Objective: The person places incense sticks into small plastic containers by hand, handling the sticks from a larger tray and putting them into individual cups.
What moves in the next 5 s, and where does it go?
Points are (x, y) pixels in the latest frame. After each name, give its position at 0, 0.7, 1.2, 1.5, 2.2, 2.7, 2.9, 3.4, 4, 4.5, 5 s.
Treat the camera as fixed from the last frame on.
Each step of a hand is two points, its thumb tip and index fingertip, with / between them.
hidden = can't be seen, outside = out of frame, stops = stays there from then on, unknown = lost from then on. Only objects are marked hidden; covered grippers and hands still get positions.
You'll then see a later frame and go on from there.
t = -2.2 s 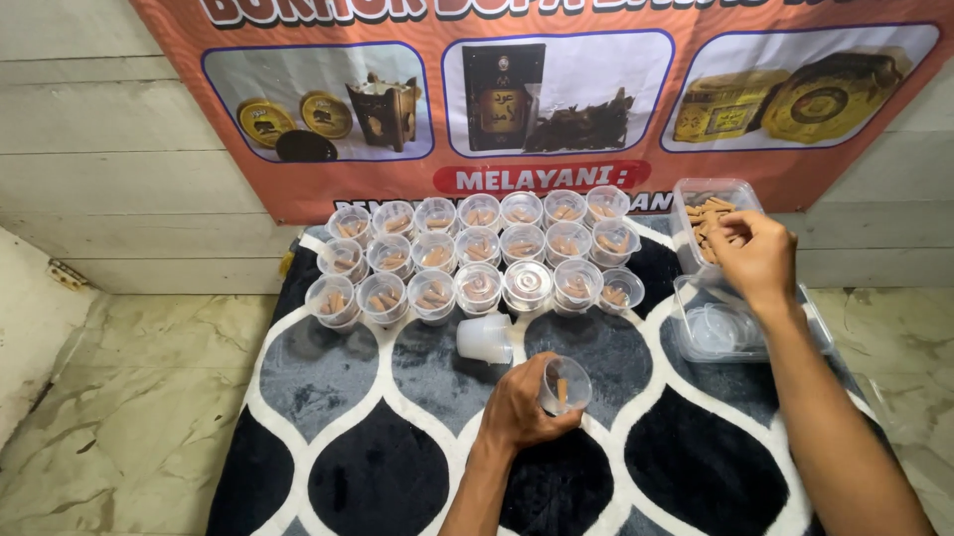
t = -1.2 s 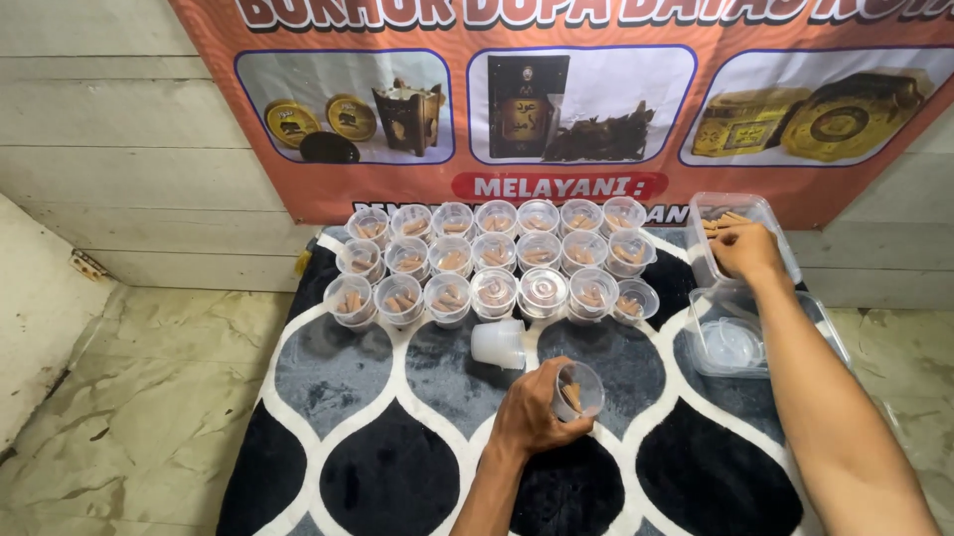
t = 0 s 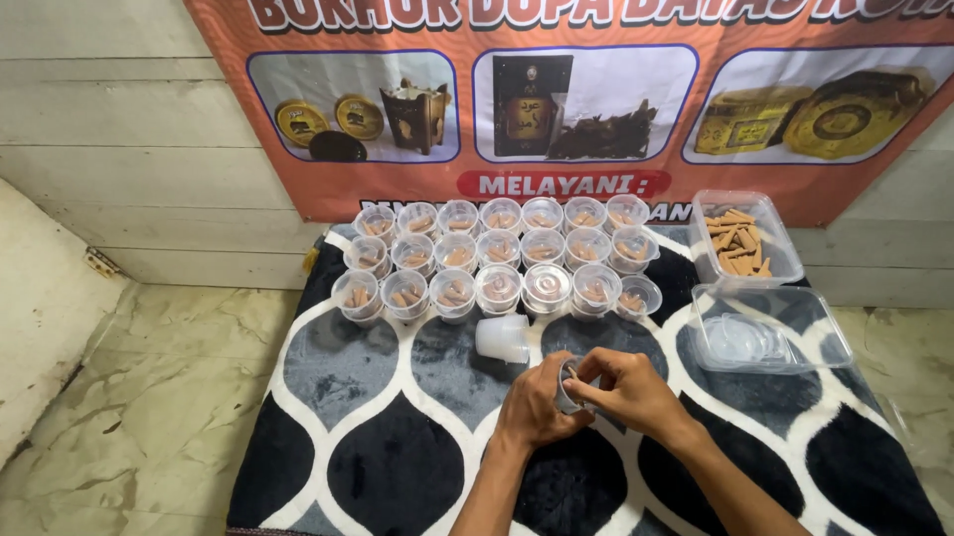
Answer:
round clear plastic lid: hidden hidden hidden hidden hidden hidden hidden hidden (750, 316) (678, 347) (574, 379)
right hand: (566, 388)/(576, 387) (717, 247)/(722, 257) (744, 230)/(745, 232) (608, 386)/(607, 373) (739, 234)/(741, 218) (733, 233)/(740, 243) (725, 230)/(735, 233) (571, 382)/(571, 367) (729, 343)/(764, 312) (678, 359)/(676, 352) (600, 405)/(592, 394)

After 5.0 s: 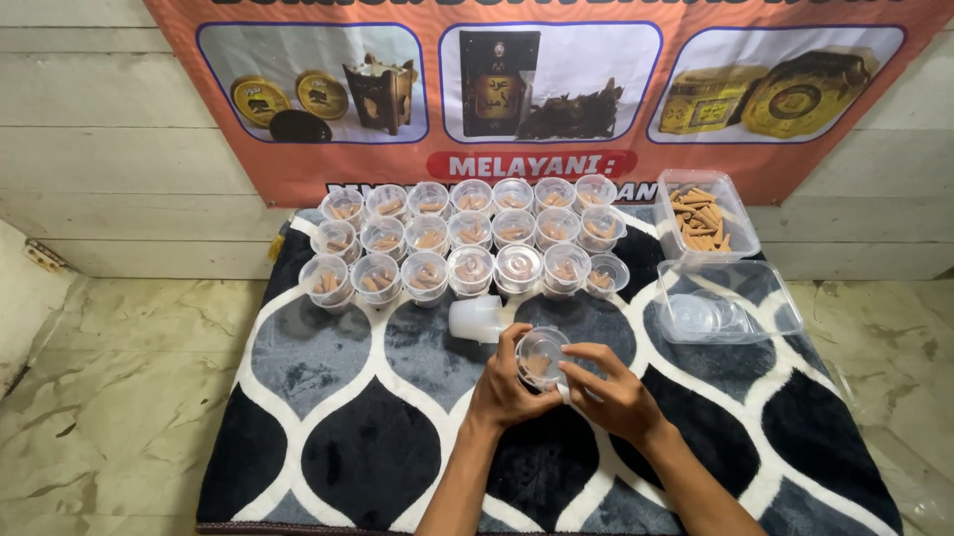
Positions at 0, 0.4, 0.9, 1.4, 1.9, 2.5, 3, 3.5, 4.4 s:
clear plastic cup: (540, 360) (545, 373) (548, 371) (557, 368) (556, 366) (556, 366) (552, 372) (543, 371) (540, 374)
left hand: (556, 389)/(529, 329) (568, 400)/(538, 341) (564, 393)/(540, 340) (570, 392)/(551, 349) (554, 359)/(550, 339) (551, 357)/(548, 336) (537, 348)/(545, 341) (528, 345)/(542, 343) (520, 343)/(543, 355)
right hand: (570, 378)/(562, 368) (544, 405)/(575, 383) (539, 400)/(562, 377) (559, 366)/(552, 343) (555, 366)/(550, 340) (572, 346)/(555, 341) (554, 365)/(559, 341) (551, 370)/(548, 371) (539, 383)/(538, 382)

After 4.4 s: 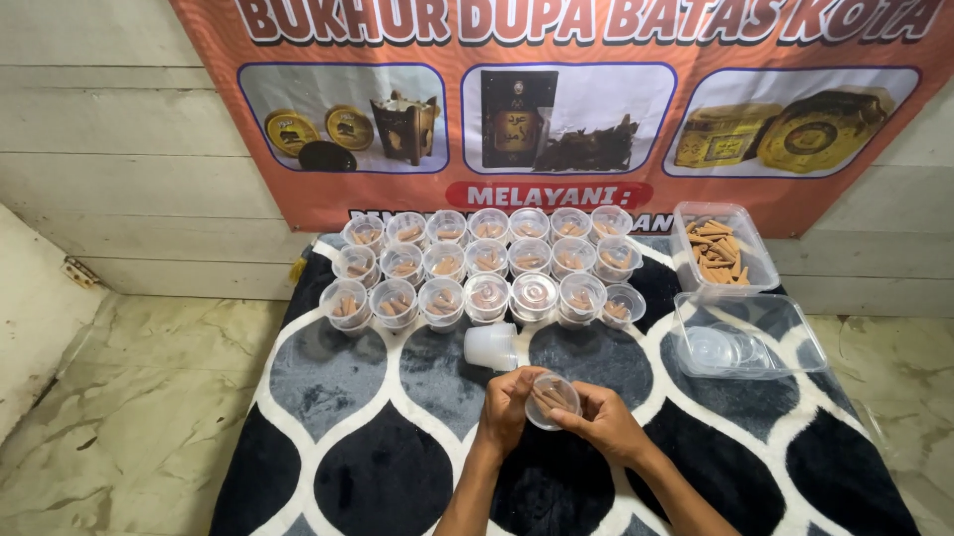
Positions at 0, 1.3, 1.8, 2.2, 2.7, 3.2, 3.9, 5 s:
clear plastic cup: (552, 404) (553, 408) (556, 408) (555, 404) (555, 407) (618, 347) (624, 298) (624, 298)
round clear plastic lid: (553, 400) (555, 405) (558, 405) (555, 400) (555, 402) (619, 341) (626, 291) (626, 291)
stack of empty plastic cups: (490, 347) (490, 347) (490, 347) (490, 347) (490, 347) (490, 347) (490, 347) (524, 367)
left hand: (532, 371)/(554, 384) (546, 378)/(554, 389) (553, 381)/(558, 389) (549, 379)/(555, 382) (558, 385)/(555, 388) (560, 386)/(554, 390) (514, 362)/(471, 332) (548, 374)/(514, 346)
right hand: (551, 413)/(549, 411) (550, 417)/(550, 413) (550, 419)/(568, 416) (550, 414)/(560, 412) (549, 421)/(547, 392) (589, 356)/(623, 334) (592, 350)/(645, 325) (550, 380)/(541, 380)

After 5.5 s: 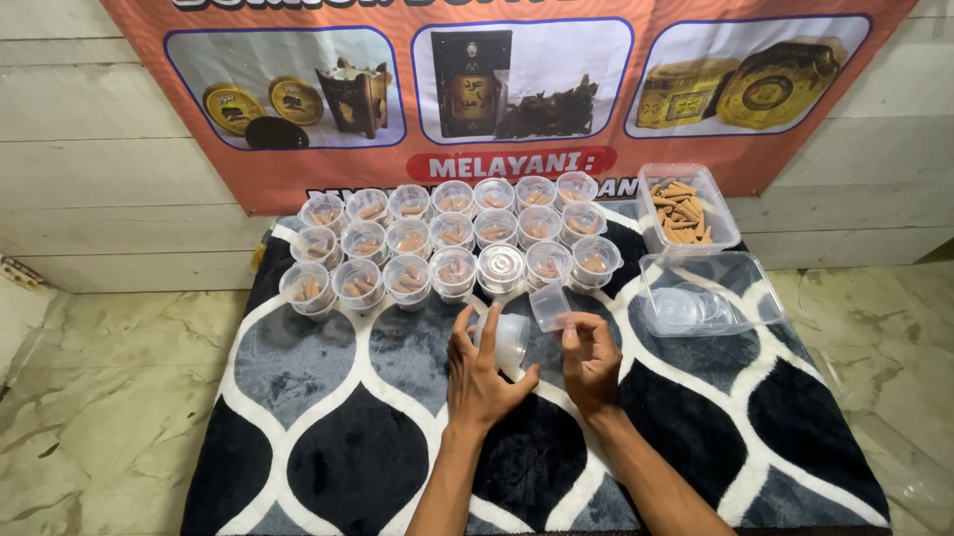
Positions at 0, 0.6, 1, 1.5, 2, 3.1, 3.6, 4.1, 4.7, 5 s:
clear plastic cup: (550, 308) (529, 345) (491, 341) (501, 339) (499, 336) (499, 339) (501, 340) (503, 340) (499, 348) (504, 341)
stack of empty plastic cups: (507, 341) (511, 317) (511, 317) (545, 317) (541, 324) stops
plastic tray of incense cones: (687, 210) (687, 210) (687, 210) (687, 210) (687, 209) (648, 217) stops
left hand: (536, 369)/(495, 302) (551, 374)/(515, 326) (516, 346)/(480, 320) (523, 351)/(485, 316) (524, 350)/(482, 312) (524, 360)/(485, 322) stops
right hand: (570, 322)/(564, 326) (540, 373)/(542, 362) (541, 339)/(547, 330) (543, 331)/(555, 314) (637, 236)/(663, 238) (635, 234)/(643, 222) (647, 245)/(645, 227) (661, 205)/(653, 182) (507, 340)/(493, 313) (629, 210)/(630, 202)

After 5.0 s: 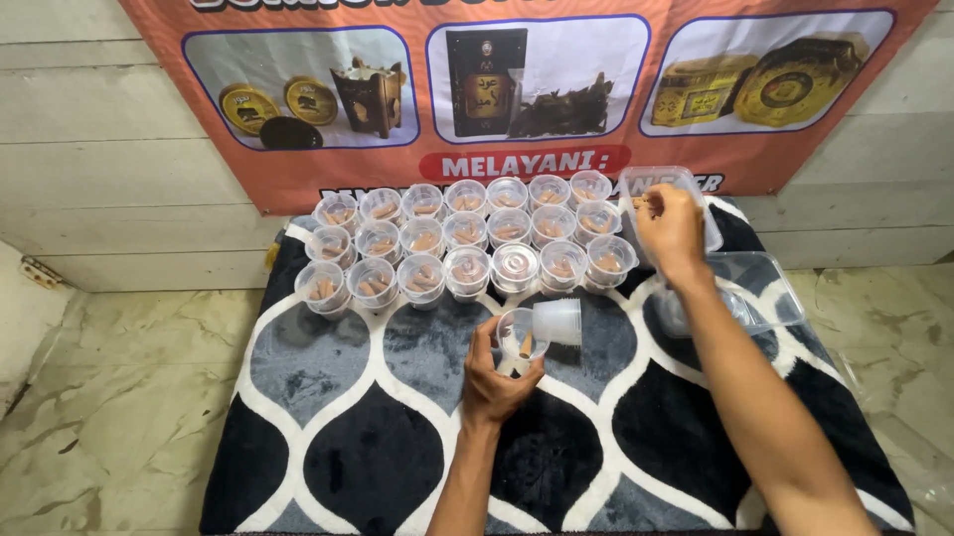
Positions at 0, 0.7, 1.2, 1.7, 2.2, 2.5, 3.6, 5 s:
right hand: (644, 207)/(645, 199) (658, 231)/(661, 228) (521, 344)/(522, 328) (596, 244)/(596, 241) (652, 232)/(652, 219) (646, 238)/(650, 229) (537, 327)/(543, 318) (597, 237)/(596, 221)

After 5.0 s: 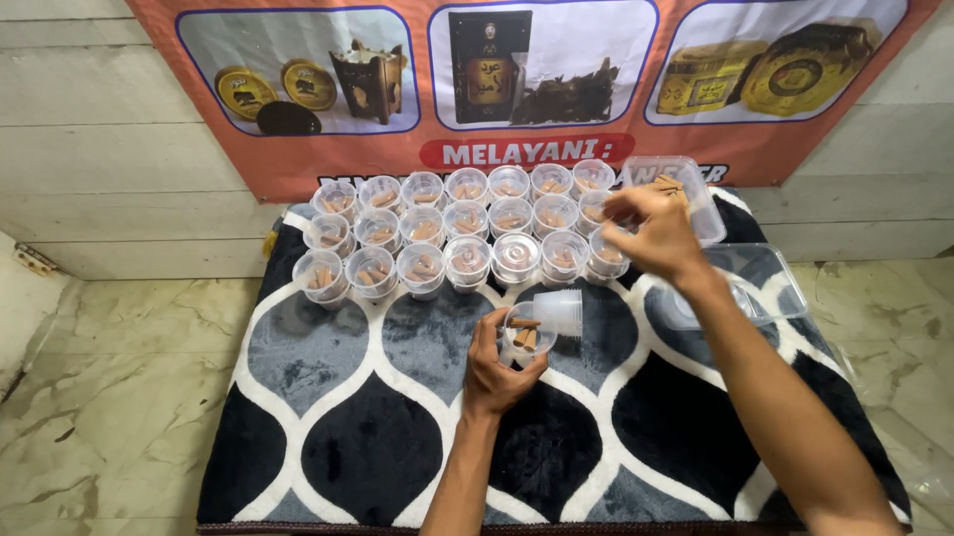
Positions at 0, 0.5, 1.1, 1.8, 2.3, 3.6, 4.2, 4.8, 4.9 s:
round clear plastic lid: hidden hidden hidden hidden hidden (687, 263) (531, 329) (527, 337) (527, 337)
right hand: (603, 228)/(602, 211) (530, 343)/(528, 337) (643, 232)/(649, 226) (653, 220)/(657, 221) (514, 342)/(518, 335) (699, 250)/(703, 236) (550, 320)/(551, 311) (539, 319)/(540, 314) (538, 318)/(540, 315)

